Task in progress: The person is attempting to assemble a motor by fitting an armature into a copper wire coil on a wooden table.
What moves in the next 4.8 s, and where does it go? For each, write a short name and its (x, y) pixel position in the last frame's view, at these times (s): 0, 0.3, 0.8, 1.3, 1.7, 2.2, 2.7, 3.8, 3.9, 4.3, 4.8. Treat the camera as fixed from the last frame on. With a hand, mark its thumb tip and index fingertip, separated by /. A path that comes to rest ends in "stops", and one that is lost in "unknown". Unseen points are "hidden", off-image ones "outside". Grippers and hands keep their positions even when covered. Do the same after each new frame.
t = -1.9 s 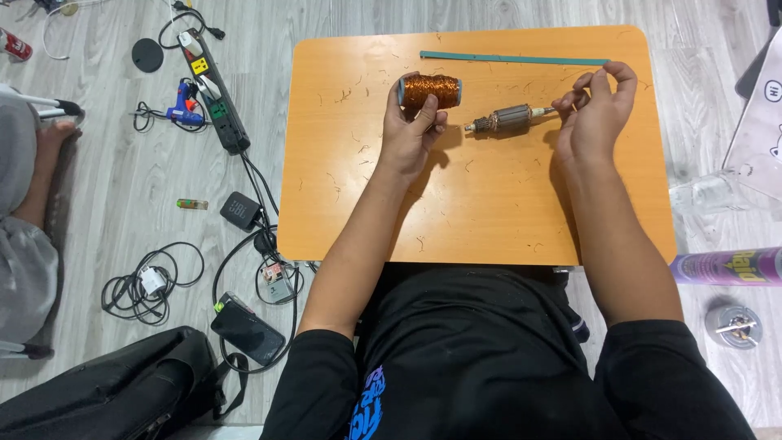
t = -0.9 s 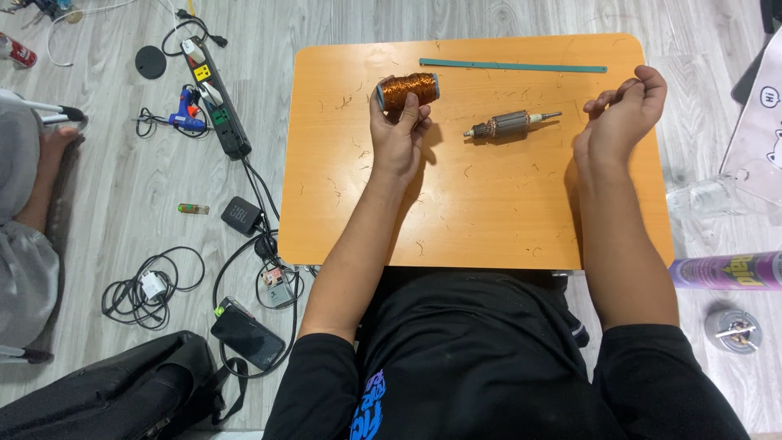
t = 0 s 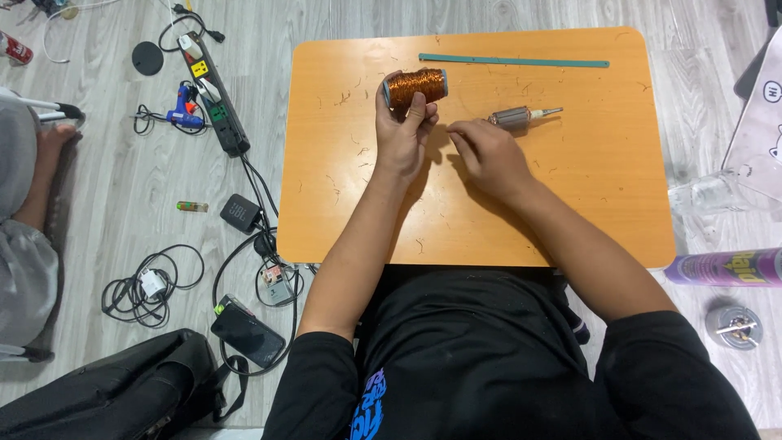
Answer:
copper wire spool: (415, 88) (410, 86) (374, 81) (414, 87) (433, 93) (441, 96) (444, 98) (461, 115) (460, 118) (453, 119) (453, 106)
left hand: (422, 95)/(402, 75) (412, 92)/(398, 84) (376, 84)/(365, 82) (418, 97)/(392, 76) (441, 103)/(420, 76) (451, 107)/(431, 78) (450, 108)/(427, 86) (457, 109)/(457, 110) (458, 109)/(463, 104) (464, 116)/(459, 95) (471, 121)/(451, 85)
right hand: (454, 139)/(449, 130) (469, 129)/(464, 126) (547, 86)/(539, 85) (502, 109)/(500, 99) (471, 132)/(475, 129) (448, 144)/(455, 139) (459, 136)/(453, 126) (483, 113)/(486, 105) (484, 112)/(489, 104) (482, 117)/(484, 106) (489, 114)/(487, 102)

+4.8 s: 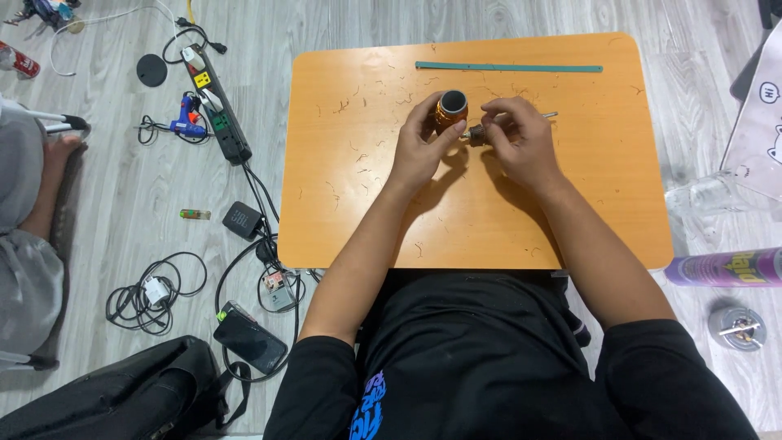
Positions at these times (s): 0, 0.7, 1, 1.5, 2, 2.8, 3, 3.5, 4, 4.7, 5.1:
copper wire spool: (450, 112) (446, 119) (441, 120) (441, 122) (447, 121) (426, 107) (427, 107) (427, 107) (436, 113) (444, 121) (450, 126)
left hand: (467, 127)/(448, 92) (462, 129)/(444, 97) (457, 130)/(441, 100) (460, 134)/(444, 95) (462, 133)/(454, 91) (432, 115)/(424, 79) (432, 115)/(426, 81) (437, 118)/(425, 79) (443, 126)/(440, 87) (437, 141)/(451, 98) (465, 147)/(459, 101)
right hand: (485, 120)/(483, 108) (480, 126)/(475, 116) (479, 127)/(472, 115) (481, 125)/(472, 114) (481, 130)/(469, 116) (509, 112)/(499, 104) (512, 113)/(499, 107) (471, 134)/(473, 124) (468, 133)/(467, 130) (480, 117)/(481, 115) (484, 109)/(486, 109)

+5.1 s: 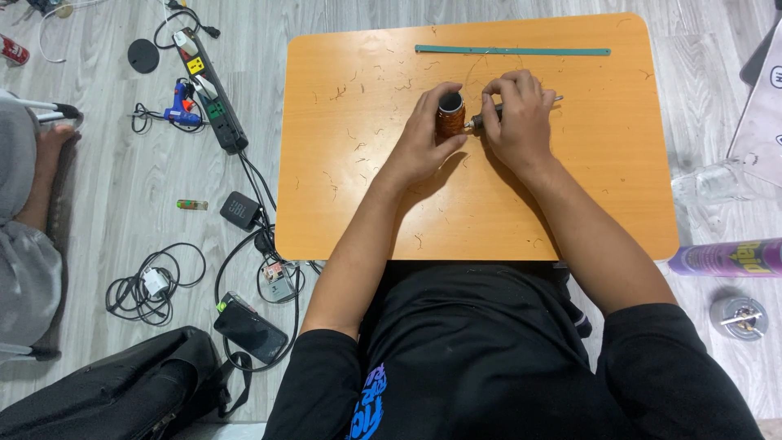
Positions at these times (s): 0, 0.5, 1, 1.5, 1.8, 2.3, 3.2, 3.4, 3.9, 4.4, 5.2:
copper wire spool: (451, 114) (451, 115) (453, 117) (452, 119) (439, 108) (413, 83) (456, 120) (458, 120) (447, 109) (441, 99) (444, 102)
metal motor armature: (499, 112) (505, 113) (515, 113) (515, 113) (515, 113) (515, 113) (547, 97) (545, 96) (495, 117) (495, 117) (516, 107)
left hand: (466, 136)/(460, 87) (449, 133)/(464, 92) (449, 137)/(466, 95) (454, 137)/(452, 75) (428, 122)/(433, 59) (410, 88)/(397, 82) (467, 136)/(466, 101) (469, 136)/(464, 101) (462, 124)/(452, 87) (447, 116)/(439, 81) (449, 116)/(442, 79)
right hand: (486, 95)/(489, 95) (504, 87)/(506, 86) (542, 67)/(542, 64) (550, 65)/(549, 64) (527, 80)/(527, 79) (472, 127)/(471, 123) (489, 108)/(488, 108) (492, 107)/(489, 105) (490, 110)/(489, 108) (492, 108)/(491, 108) (482, 114)/(483, 113)

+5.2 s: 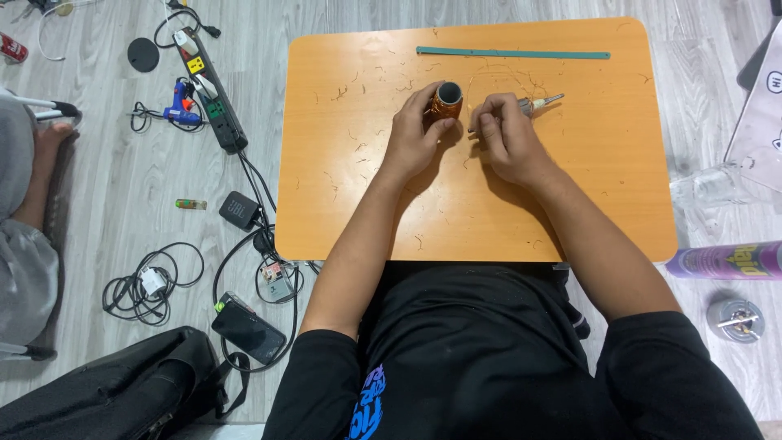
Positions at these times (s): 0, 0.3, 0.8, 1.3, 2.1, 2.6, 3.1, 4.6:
copper wire spool: (445, 104) (453, 106) (460, 110) (444, 103) (447, 113) (447, 112) (433, 106) (457, 110)
metal motor armature: (520, 110) (524, 107) (534, 104) (508, 112) (501, 117) (500, 115) (502, 115) (526, 107)
left hand: (450, 118)/(444, 82) (456, 120)/(452, 84) (471, 124)/(459, 94) (465, 115)/(440, 89) (469, 124)/(455, 101) (475, 126)/(448, 97) (465, 117)/(434, 92) (477, 132)/(464, 85)
right hand: (483, 117)/(484, 116) (487, 110)/(481, 99) (485, 116)/(484, 117) (480, 117)/(481, 118) (494, 106)/(496, 101) (491, 106)/(495, 102) (492, 108)/(497, 105) (487, 113)/(482, 121)

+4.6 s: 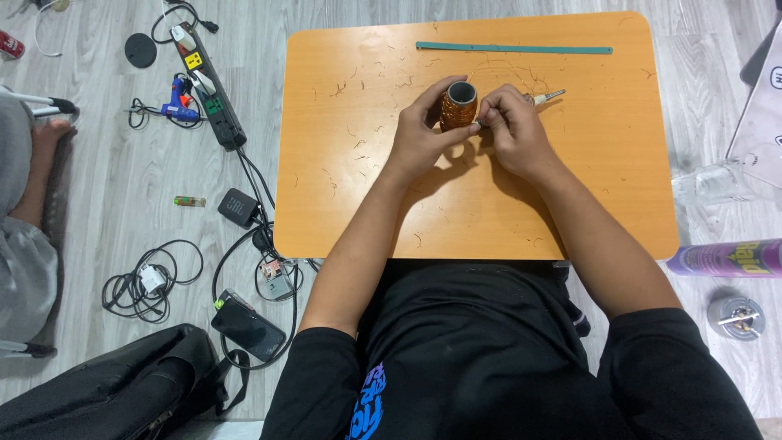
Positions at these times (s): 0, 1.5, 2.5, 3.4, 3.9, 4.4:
copper wire spool: (458, 106) (445, 103) (449, 106) (456, 106) (450, 99) (427, 85)
metal motor armature: (529, 104) (527, 101) (530, 105) (538, 101) (499, 116) (499, 119)
left hand: (478, 129)/(465, 81) (465, 120)/(454, 76) (462, 119)/(458, 75) (472, 126)/(465, 83) (467, 119)/(455, 71) (445, 98)/(427, 60)
right hand: (488, 110)/(483, 118) (477, 107)/(484, 112) (479, 109)/(478, 114) (487, 102)/(484, 104) (474, 109)/(483, 86) (490, 108)/(488, 117)

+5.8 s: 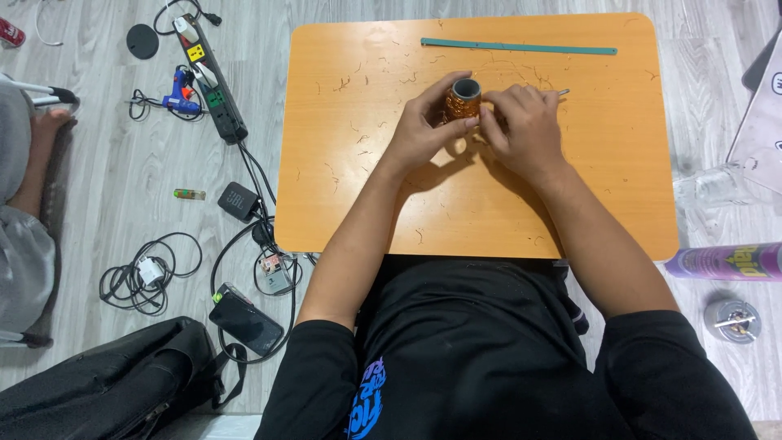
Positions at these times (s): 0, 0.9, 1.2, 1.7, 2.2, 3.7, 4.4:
copper wire spool: (462, 103) (430, 76) (464, 97) (462, 99) (462, 96) (580, 107) (453, 92)
metal motor armature: (544, 98) (500, 117) (502, 114) (540, 99) (544, 99) (619, 155) (510, 108)
left hand: (478, 123)/(472, 76) (449, 92)/(428, 50) (478, 117)/(472, 70) (475, 121)/(470, 72) (476, 118)/(470, 70) (589, 118)/(595, 75) (466, 106)/(454, 55)
right hand: (482, 109)/(482, 102) (486, 107)/(484, 111) (493, 101)/(491, 102) (487, 108)/(488, 109) (494, 109)/(493, 119) (623, 160)/(628, 155) (498, 97)/(499, 98)

